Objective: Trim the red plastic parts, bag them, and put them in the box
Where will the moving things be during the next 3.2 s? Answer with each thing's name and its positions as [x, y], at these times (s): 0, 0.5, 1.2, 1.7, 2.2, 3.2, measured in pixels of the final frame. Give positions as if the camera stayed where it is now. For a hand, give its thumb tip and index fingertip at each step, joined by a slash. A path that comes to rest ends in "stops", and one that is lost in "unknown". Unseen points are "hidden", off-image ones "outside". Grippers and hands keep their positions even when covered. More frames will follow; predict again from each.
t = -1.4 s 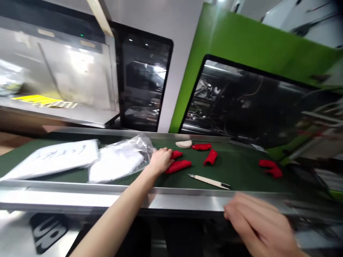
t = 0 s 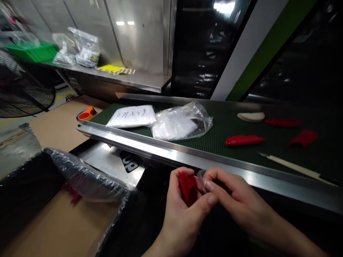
red plastic shell: [188, 188] [210, 236] [233, 251] [220, 224] [201, 239] [192, 213]
small clear plastic bag: [201, 181] [212, 217] [214, 223] [197, 214] [188, 220] [174, 205]
left hand: [213, 193]/[193, 177] [205, 240]/[207, 211] [206, 217]/[207, 220] [204, 233]/[208, 233] [187, 223]/[191, 229] [177, 226]/[181, 223]
right hand: [208, 182]/[208, 191] [214, 254]/[206, 245] outside [241, 253]/[236, 240] outside [204, 222]/[202, 221]

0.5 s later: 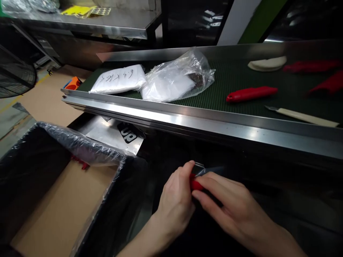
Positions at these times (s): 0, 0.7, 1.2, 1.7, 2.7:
red plastic shell: [196, 185] [217, 196] [208, 176] [189, 189] [183, 170]
small clear plastic bag: [199, 170] [201, 175] [186, 169] [178, 175] [166, 165]
left hand: [192, 189]/[195, 165] [194, 171]/[195, 173] [191, 184]/[195, 184] [176, 177]/[180, 182] [168, 180]/[172, 178]
right hand: [197, 198]/[189, 191] [243, 229]/[224, 212] [225, 197]/[222, 187] [218, 208]/[198, 202] [193, 176]/[192, 176]

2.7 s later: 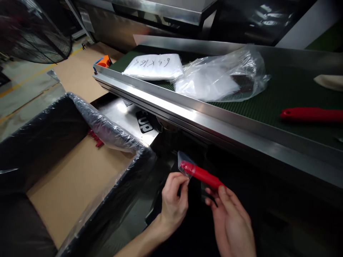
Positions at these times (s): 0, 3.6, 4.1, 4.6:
red plastic shell: [314, 115] [314, 115] outside outside

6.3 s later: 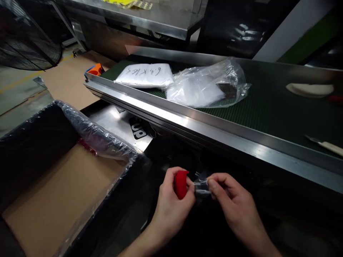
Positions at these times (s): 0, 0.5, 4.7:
red plastic shell: [181, 183] [216, 185] hidden
left hand: [195, 183]/[187, 172] [194, 189]/[196, 169] unknown
right hand: [211, 181]/[208, 183] [247, 209]/[244, 201] outside

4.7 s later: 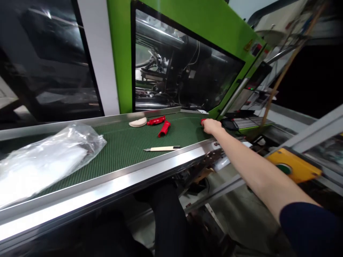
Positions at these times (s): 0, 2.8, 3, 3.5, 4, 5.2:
red plastic shell: [204, 123] [109, 176] [109, 211] outside outside outside
cream-handled trimming knife: [162, 148] [162, 148] [157, 150] [153, 192] [133, 234] outside
right hand: [200, 128]/[203, 126] [232, 153]/[220, 147] [159, 147]/[161, 149] [154, 201]/[135, 194] [145, 243]/[117, 248] outside

